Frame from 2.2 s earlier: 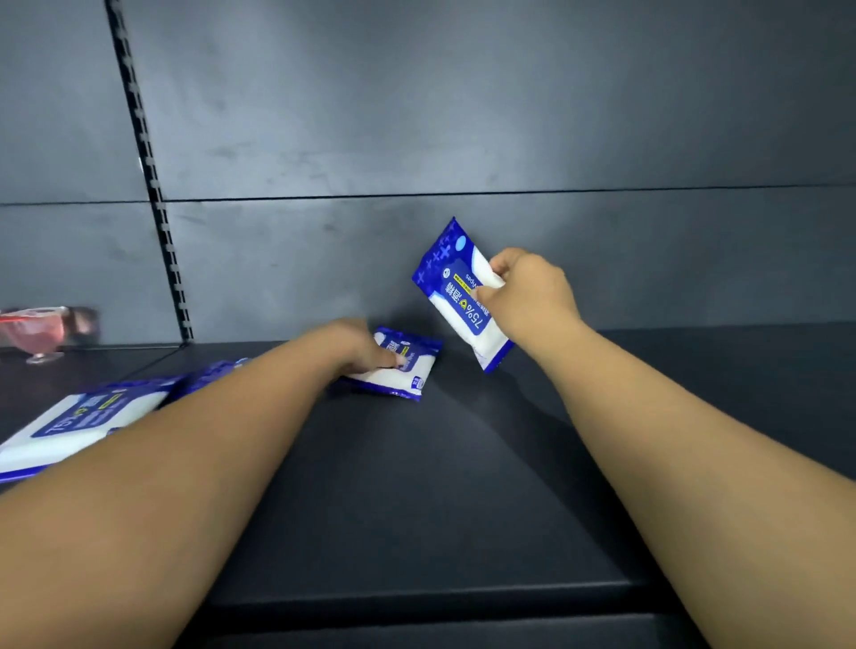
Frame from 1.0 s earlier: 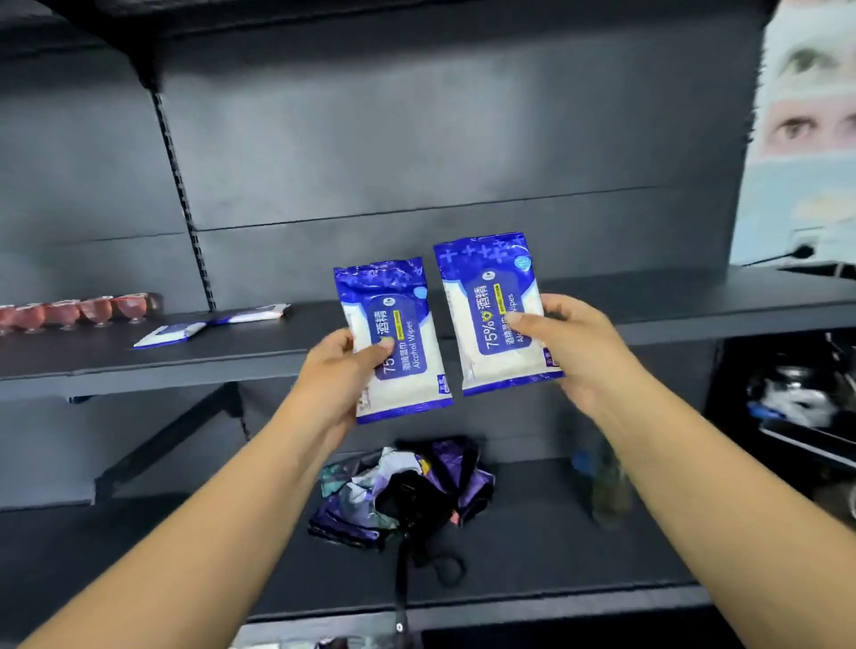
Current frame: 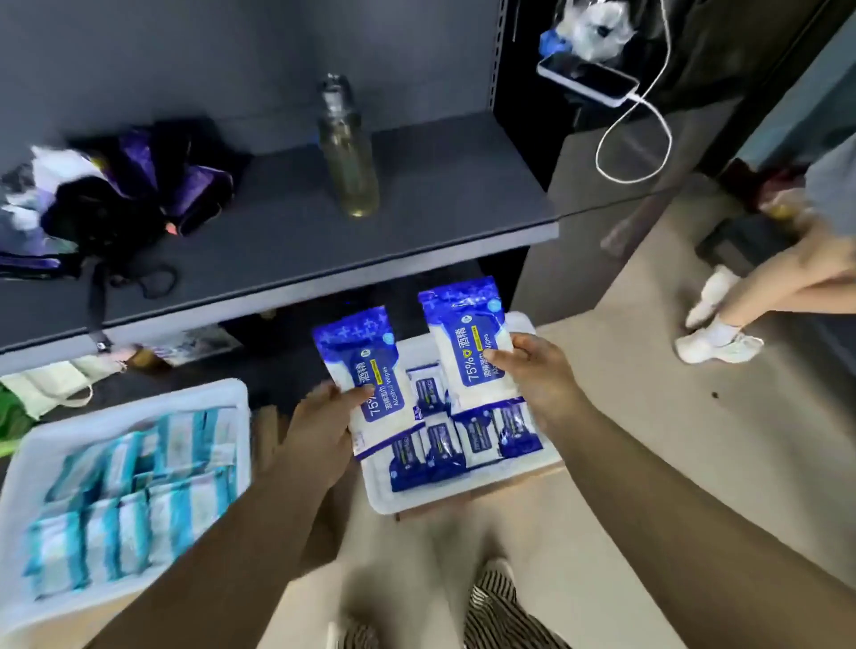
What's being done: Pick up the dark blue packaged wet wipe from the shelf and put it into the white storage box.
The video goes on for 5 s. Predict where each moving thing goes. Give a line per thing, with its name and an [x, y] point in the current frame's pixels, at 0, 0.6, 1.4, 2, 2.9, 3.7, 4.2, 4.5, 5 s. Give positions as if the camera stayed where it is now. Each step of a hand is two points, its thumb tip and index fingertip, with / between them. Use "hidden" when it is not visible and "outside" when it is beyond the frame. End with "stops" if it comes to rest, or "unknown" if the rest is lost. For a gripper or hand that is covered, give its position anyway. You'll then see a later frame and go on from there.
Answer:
dark blue wet wipe pack: [472, 348] [448, 440] [443, 447] stops
dark blue wet wipe pack: [368, 380] [412, 450] [408, 462] stops
left hand: [373, 391]/[374, 374] [411, 446]/[398, 446] [395, 424]/[370, 406] outside unknown
right hand: [481, 352]/[480, 349] [454, 440]/[461, 444] [456, 391]/[461, 368] [137, 78]/outside unknown

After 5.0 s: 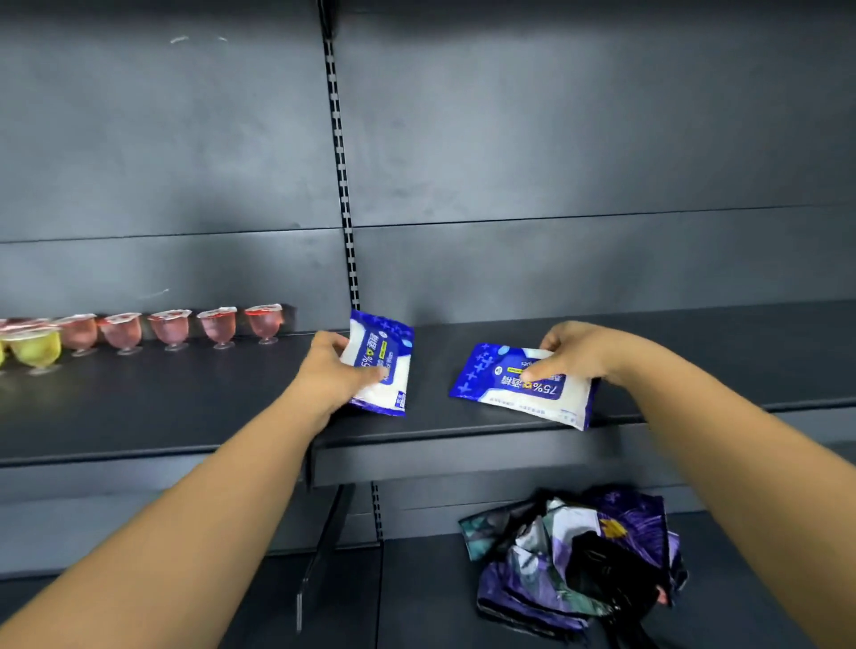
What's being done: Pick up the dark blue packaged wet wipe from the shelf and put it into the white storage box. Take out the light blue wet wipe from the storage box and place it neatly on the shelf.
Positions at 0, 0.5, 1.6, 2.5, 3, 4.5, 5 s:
dark blue wet wipe pack: [379, 363] outside hidden outside outside outside outside
dark blue wet wipe pack: [526, 384] outside hidden outside outside hidden outside
left hand: [390, 368]/[359, 345] outside unknown
right hand: [519, 377]/[537, 369] outside unknown

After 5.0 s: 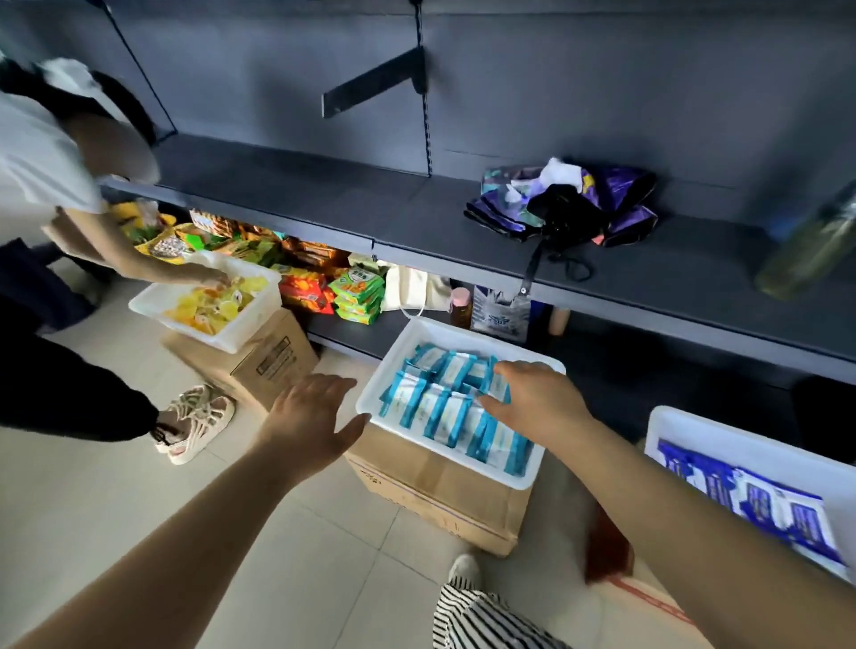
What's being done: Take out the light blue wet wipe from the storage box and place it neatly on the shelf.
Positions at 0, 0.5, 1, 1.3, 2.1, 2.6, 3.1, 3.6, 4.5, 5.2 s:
light blue wet wipe pack: [403, 396] [403, 396] [403, 396] [398, 397] [460, 380] [466, 404] [462, 375] [396, 255] outside outside
light blue wet wipe pack: [427, 359] [427, 359] [427, 359] [427, 359] [427, 359] [425, 357] [413, 343] [339, 244] outside outside
left hand: [370, 404]/[357, 366] [344, 347]/[338, 348] [371, 359]/[365, 355] [378, 391]/[371, 395] [394, 362]/[392, 370] [428, 355]/[424, 368] [405, 342]/[405, 344] [334, 244]/[339, 239] outside outside
right hand: [476, 391]/[492, 366] [425, 348]/[446, 340] [403, 345]/[417, 346] [399, 382]/[408, 384] [459, 380]/[462, 383] [464, 406]/[467, 408] [463, 382]/[467, 374] [410, 267]/[410, 256] outside outside

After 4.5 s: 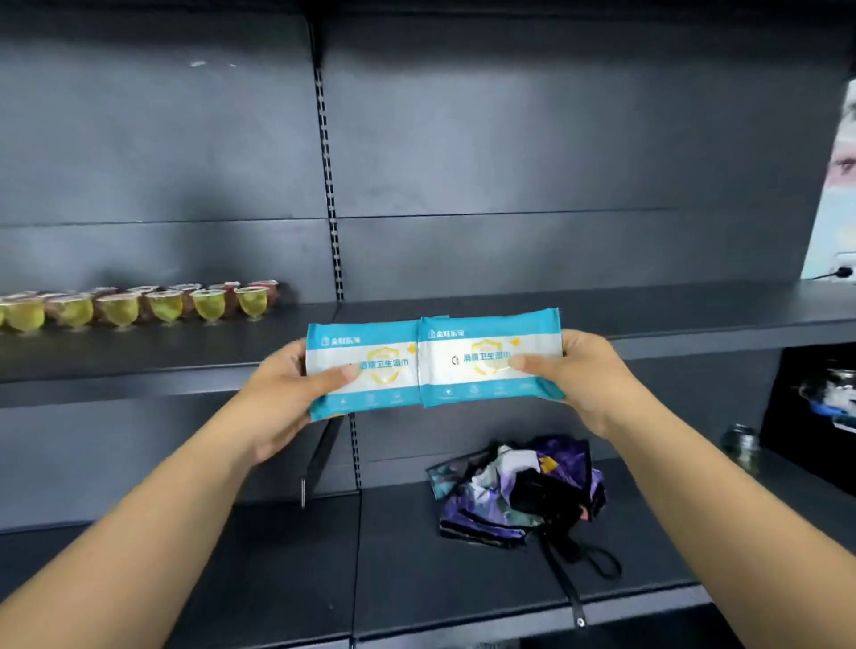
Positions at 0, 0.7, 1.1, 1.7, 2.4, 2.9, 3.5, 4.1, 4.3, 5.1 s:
light blue wet wipe pack: [491, 357] [417, 248] [404, 265] [418, 264] [361, 274] [369, 282] stops
light blue wet wipe pack: [365, 367] [365, 243] [362, 277] [368, 286] hidden hidden hidden hidden hidden hidden
left hand: [357, 369]/[360, 344] [351, 248]/[347, 237] [357, 280]/[353, 272] [357, 282]/[336, 282] [373, 315]/[366, 320] [374, 315]/[366, 317] [370, 315]/[359, 321] [470, 480]/[442, 480] [474, 604]/[454, 614] outside
right hand: [507, 359]/[513, 346] [428, 251]/[431, 242] [414, 270]/[415, 262] [426, 266]/[430, 259] [368, 276]/[375, 269] [376, 286]/[382, 281] [403, 276]/[412, 270] [521, 469]/[516, 453] [533, 587]/[537, 571] outside

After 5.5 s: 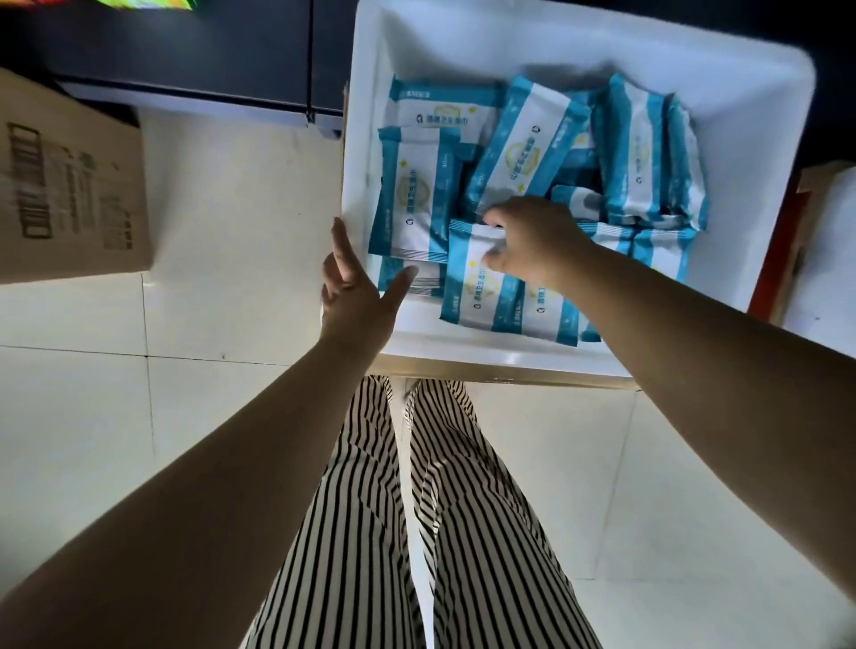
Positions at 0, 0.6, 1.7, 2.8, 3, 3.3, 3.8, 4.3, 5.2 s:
light blue wet wipe pack: [481, 277] [558, 211] hidden hidden hidden hidden hidden hidden hidden
left hand: [409, 265]/[335, 215] [410, 205]/[421, 240] unknown
right hand: [484, 246]/[490, 220] [575, 207]/[584, 205] unknown

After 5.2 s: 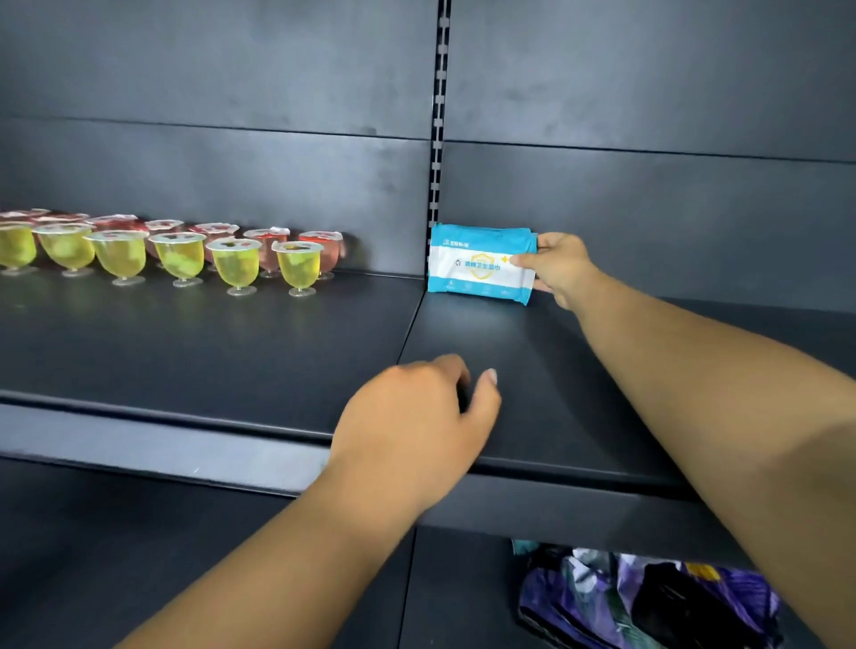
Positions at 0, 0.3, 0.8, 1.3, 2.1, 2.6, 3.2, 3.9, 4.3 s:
left hand: [498, 351]/[471, 374] [498, 355]/[468, 379] [465, 358]/[453, 379] outside outside outside outside outside outside
right hand: [511, 261]/[518, 247] [511, 257]/[519, 242] [557, 277]/[560, 260] outside outside outside outside outside outside

